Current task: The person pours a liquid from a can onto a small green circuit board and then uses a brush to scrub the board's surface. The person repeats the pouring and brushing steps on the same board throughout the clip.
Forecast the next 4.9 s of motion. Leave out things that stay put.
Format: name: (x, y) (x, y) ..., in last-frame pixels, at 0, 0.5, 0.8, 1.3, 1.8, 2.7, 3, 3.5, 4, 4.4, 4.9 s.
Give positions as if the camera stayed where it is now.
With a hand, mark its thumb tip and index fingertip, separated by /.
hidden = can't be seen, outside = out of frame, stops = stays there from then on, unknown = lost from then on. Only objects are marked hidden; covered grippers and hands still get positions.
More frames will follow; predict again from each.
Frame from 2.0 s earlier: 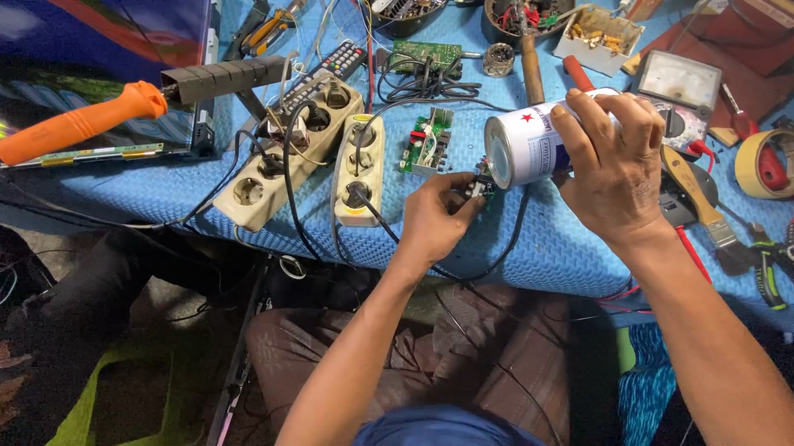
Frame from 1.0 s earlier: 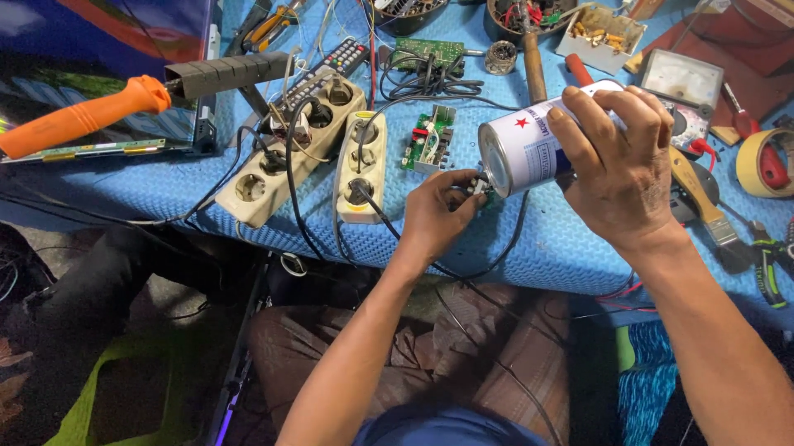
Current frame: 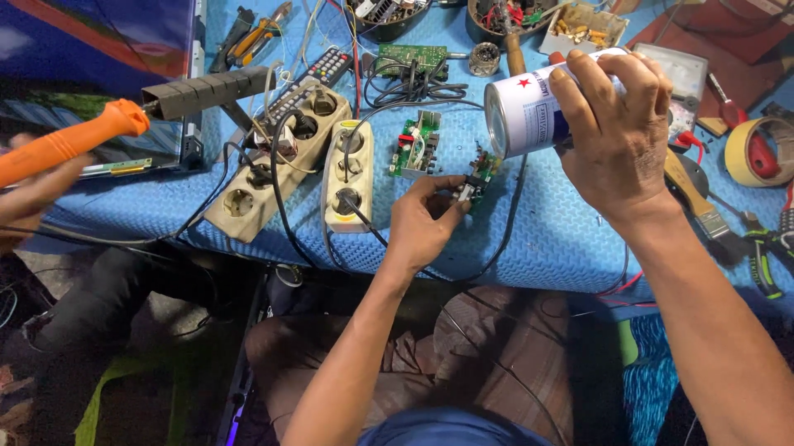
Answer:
white and blue metal can: (551, 105) (545, 113) (521, 132) (519, 136) (544, 103) (549, 109) (562, 116) (589, 143) stops
small green circuit board: (476, 181) (472, 180) (462, 188) (459, 188) (469, 174) (468, 175) (470, 177) (471, 180) (470, 180) (464, 177) (470, 168)
wooden-handled paintbrush: (701, 208) (701, 208) (701, 208) (701, 208) (701, 208) (701, 208) (701, 208) (701, 208) (701, 208) (691, 185) (686, 183)
right hand: (591, 101)/(561, 78) (592, 120)/(557, 82) (554, 117)/(528, 102) (546, 121)/(526, 108) (589, 107)/(553, 70) (577, 110)/(565, 72) (531, 157)/(597, 85) (540, 181)/(624, 120) (692, 183)/(728, 142) (686, 211)/(700, 186) (678, 205)/(693, 181)

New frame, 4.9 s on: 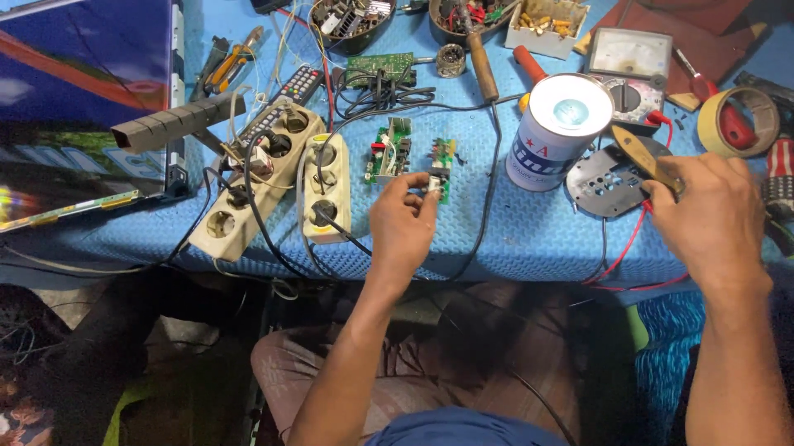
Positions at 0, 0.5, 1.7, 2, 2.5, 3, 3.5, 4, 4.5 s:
white and blue metal can: (557, 133) (557, 133) (425, 99) (417, 98) (393, 99) (401, 74) (417, 68) (423, 69) (430, 75)
small green circuit board: (439, 170) (446, 187) (434, 187) (432, 187) (434, 192) (436, 187) stops
wooden-handled paintbrush: (653, 165) (663, 185) stops
left hand: (435, 197)/(428, 177) (443, 211)/(437, 194) (430, 207)/(424, 196) (430, 208)/(424, 196) (431, 210)/(424, 198) (432, 210)/(425, 196) stops
right hand: (652, 187)/(664, 161) (534, 173)/(583, 99) (410, 109)/(379, 91) (398, 107)/(367, 94) (373, 114)/(341, 97) (389, 69)/(351, 60) (405, 67)/(372, 49) (405, 72)/(379, 48) (432, 88)/(387, 52)

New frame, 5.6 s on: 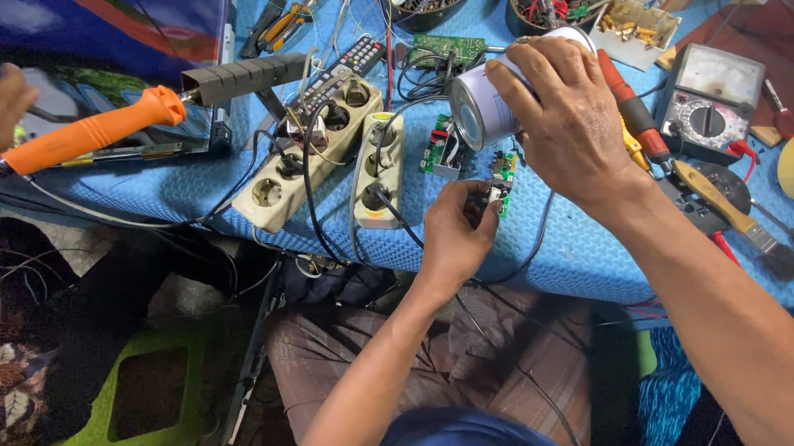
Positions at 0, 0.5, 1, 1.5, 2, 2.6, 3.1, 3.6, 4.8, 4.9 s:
white and blue metal can: (511, 93) (511, 97) (513, 99) (522, 72) (509, 68) (526, 65) (579, 93) outside outside outside
small green circuit board: (501, 182) (502, 181) (503, 182) (512, 178) (511, 177) (518, 178) (532, 181) (591, 191) stops
wooden-handled paintbrush: (734, 218) (734, 218) (734, 218) (734, 218) (734, 218) (734, 218) (734, 218) (734, 218) (739, 117) (630, 101)
left hand: (497, 204)/(488, 188) (496, 202)/(488, 187) (497, 202)/(489, 188) (496, 201)/(488, 188) (496, 200)/(488, 187) (495, 201)/(487, 187) (498, 204)/(489, 185) (618, 197)/(622, 172) (689, 157)/(694, 137) (611, 155)/(613, 127)
right hand: (524, 98)/(494, 65) (528, 105)/(493, 70) (526, 104)/(493, 72) (534, 88)/(507, 38) (513, 74)/(483, 39) (518, 102)/(533, 24) (552, 132)/(610, 51) (773, 174)/outside unknown

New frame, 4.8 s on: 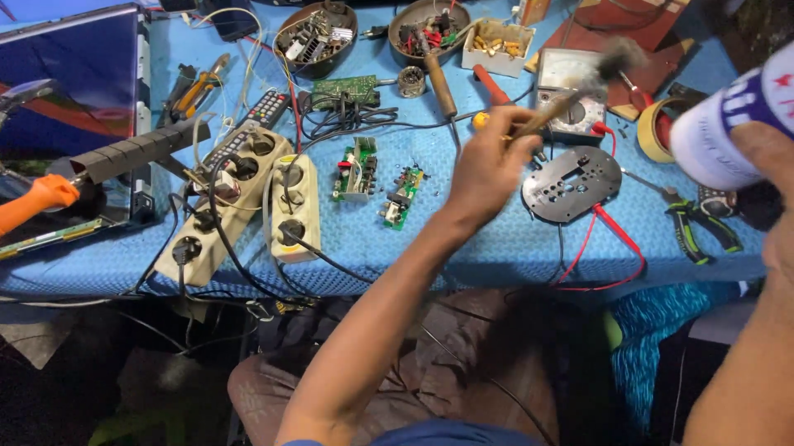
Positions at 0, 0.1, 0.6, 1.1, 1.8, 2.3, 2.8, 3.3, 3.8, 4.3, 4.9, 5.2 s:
white and blue metal can: (706, 109) (711, 110) (494, 153) (500, 150) (494, 155) (461, 94) (355, 140) (360, 131) (375, 127) (378, 125) (381, 119) (385, 122)
wooden-handled paintbrush: (571, 99) (482, 102) (414, 169) (494, 147) (652, 169) (633, 151) (478, 153) (466, 156) stops
left hand: (531, 140)/(530, 123) (466, 151)/(465, 127) (403, 209)/(399, 186) (472, 189)/(464, 173) (498, 200)/(485, 118) (476, 160)/(437, 71) (341, 159)/(361, 95) (346, 134)/(373, 91) (361, 112)/(392, 92) (370, 103)/(398, 90) (376, 96)/(408, 88) (380, 102)/(411, 94)

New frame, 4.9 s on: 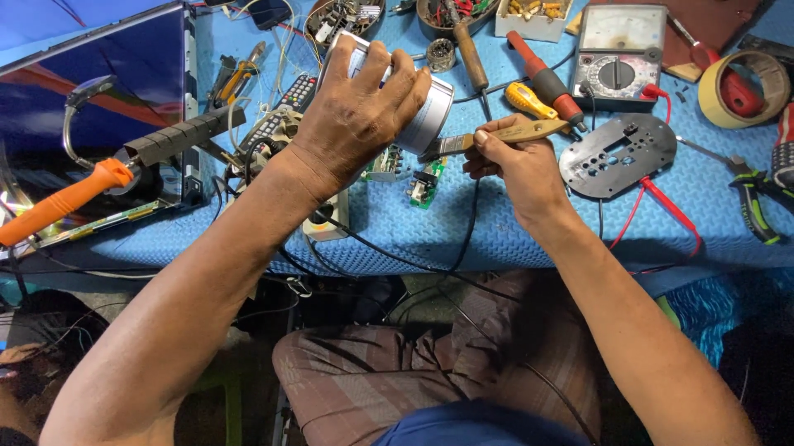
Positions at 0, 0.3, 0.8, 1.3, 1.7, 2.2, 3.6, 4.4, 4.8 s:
white and blue metal can: (399, 99) (403, 102) (406, 104) (398, 100) (400, 100) (406, 92) (420, 71) (518, 91) (519, 93)
wooden-handled paintbrush: (494, 138) (497, 136) (499, 135) (495, 144) (489, 155) (488, 157) (582, 118) (674, 73) (696, 59)
left hand: (394, 76)/(425, 64) (397, 81)/(428, 70) (398, 83)/(429, 71) (384, 81)/(418, 61) (388, 82)/(424, 64) (399, 71)/(433, 62) (457, 88)/(401, 44) (555, 117)/(485, 52) (536, 144)/(472, 72)
right hand: (480, 134)/(480, 135) (481, 132)/(484, 133) (484, 131)/(484, 133) (479, 148)/(480, 136) (472, 168)/(473, 149) (471, 165)/(472, 150) (570, 116)/(571, 106) (718, 75)/(696, 67) (744, 96)/(718, 81)

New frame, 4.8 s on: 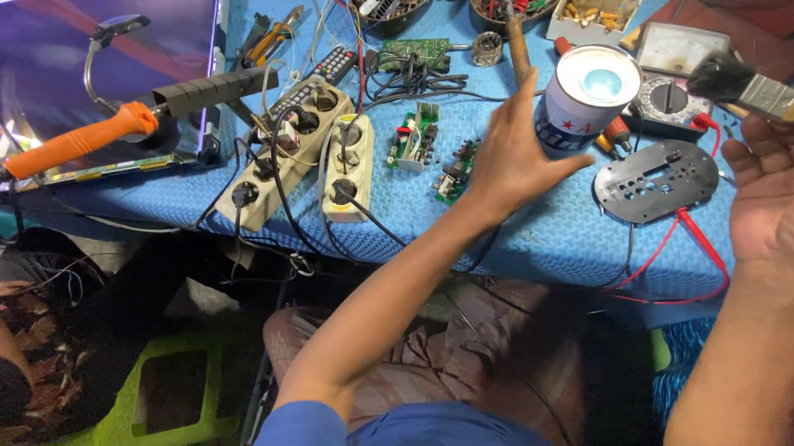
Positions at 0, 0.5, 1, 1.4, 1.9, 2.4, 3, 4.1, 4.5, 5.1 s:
small green circuit board: (455, 172) (465, 160) (448, 165) (442, 163) (440, 169) (440, 170) (440, 176) (440, 179) (442, 184) (448, 178)
wooden-handled paintbrush: (763, 94) (567, 155) (509, 168) (531, 138) (501, 144) (521, 149) (497, 162) (521, 145) (532, 133) (509, 167)
left hand: (584, 158)/(528, 72) (469, 179)/(449, 164) (457, 172)/(442, 152) (452, 172)/(435, 152) (451, 172)/(436, 151) (453, 172)/(436, 148) (453, 177)/(438, 152) (453, 179)/(437, 151) (457, 178)/(440, 153) (458, 184)/(445, 161)
right hand: outside/(779, 120) (530, 155)/(545, 140) (472, 157)/(476, 154) (479, 141)/(485, 132) (483, 136)/(476, 143) (491, 133)/(479, 144) (491, 139)/(473, 157) (489, 148)/(500, 144) (486, 143)/(490, 132) (480, 154)/(478, 158)

